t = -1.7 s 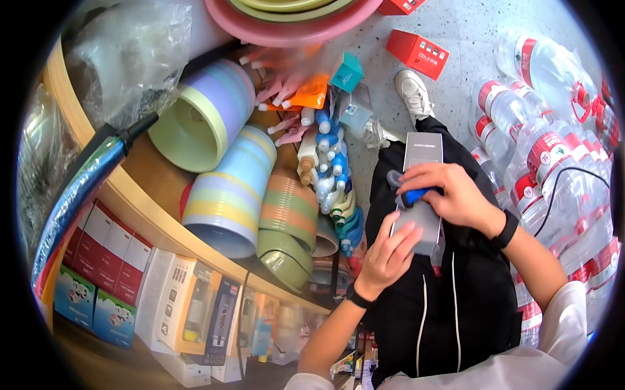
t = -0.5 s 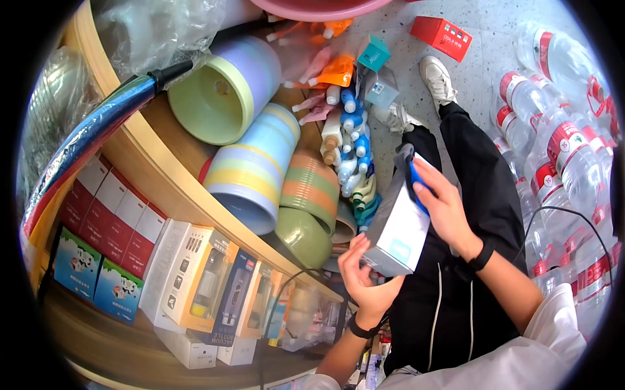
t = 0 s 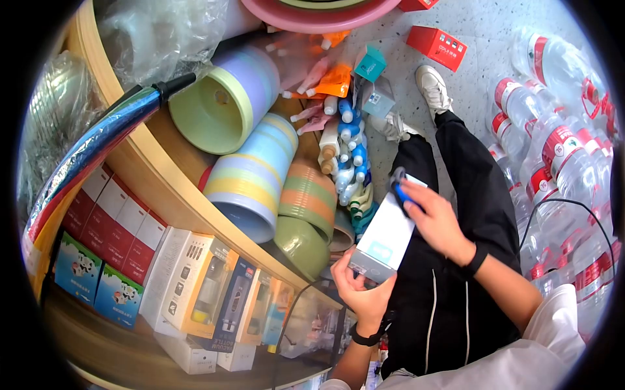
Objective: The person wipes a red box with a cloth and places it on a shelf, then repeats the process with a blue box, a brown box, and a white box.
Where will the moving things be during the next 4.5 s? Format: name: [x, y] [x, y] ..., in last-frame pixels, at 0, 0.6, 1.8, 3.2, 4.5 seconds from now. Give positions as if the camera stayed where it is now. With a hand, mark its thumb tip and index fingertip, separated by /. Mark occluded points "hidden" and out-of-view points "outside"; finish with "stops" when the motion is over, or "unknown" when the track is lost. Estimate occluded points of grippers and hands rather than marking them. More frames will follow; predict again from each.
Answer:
light blue box: [389, 230] [388, 213] [374, 210] [357, 203] [328, 257]
blue and gray cloth: [401, 189] [370, 227] [392, 199] [371, 202] [361, 172]
left hand: [395, 264]/[349, 249] [370, 257]/[354, 251] [365, 248]/[388, 244] [362, 238]/[381, 229] [364, 303]/[338, 296]
right hand: [409, 204]/[402, 186] [392, 249]/[372, 231] [397, 209]/[395, 185] [378, 218]/[370, 197] [354, 186]/[350, 174]

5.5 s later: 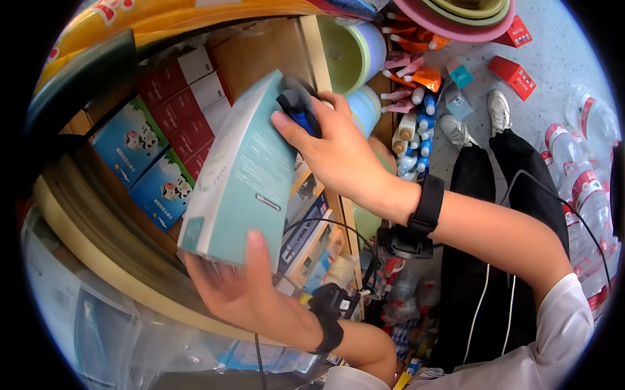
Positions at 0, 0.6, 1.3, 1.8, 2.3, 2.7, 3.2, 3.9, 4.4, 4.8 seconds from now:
light blue box: [242, 171] [223, 173] [215, 169] [214, 169] [219, 164] [225, 160] stops
blue and gray cloth: [300, 107] [255, 140] [256, 131] [253, 130] [259, 111] [411, 139] [540, 159] [524, 145] [510, 139] [499, 174]
white and gray box: [458, 101] [458, 101] [458, 101] [458, 101] [458, 101] [458, 101] [458, 101] [465, 99] [496, 152] [500, 168]
left hand: [244, 232]/[201, 220] [221, 194]/[184, 186] [216, 194]/[181, 183] [223, 173]/[182, 174] [221, 168]/[177, 175] [398, 181]/[384, 149] [471, 121]/[444, 118] [469, 114]/[454, 96] [485, 186]/[496, 155] [484, 212]/[498, 191]
right hand: [278, 114]/[294, 91] [238, 143]/[264, 135] [239, 130]/[266, 120] [236, 130]/[257, 118] [250, 118]/[259, 117] [408, 131]/[399, 130] [543, 149]/[547, 138] [525, 148]/[532, 136] [515, 149]/[511, 130] [503, 177]/[496, 162]

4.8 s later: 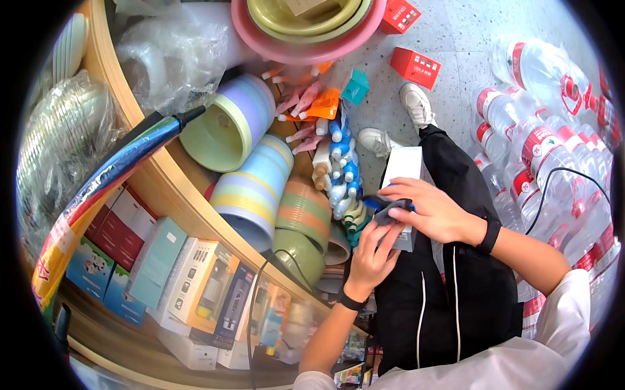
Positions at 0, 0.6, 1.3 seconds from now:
blue and gray cloth: [391, 209] [405, 175] [422, 169]
white and gray box: [400, 193] [401, 214] [397, 228]
left hand: [396, 243]/[399, 223] [399, 258]/[403, 236] [395, 280]/[383, 262]
right hand: [392, 214]/[387, 193] [416, 176]/[406, 164] [416, 157]/[414, 157]

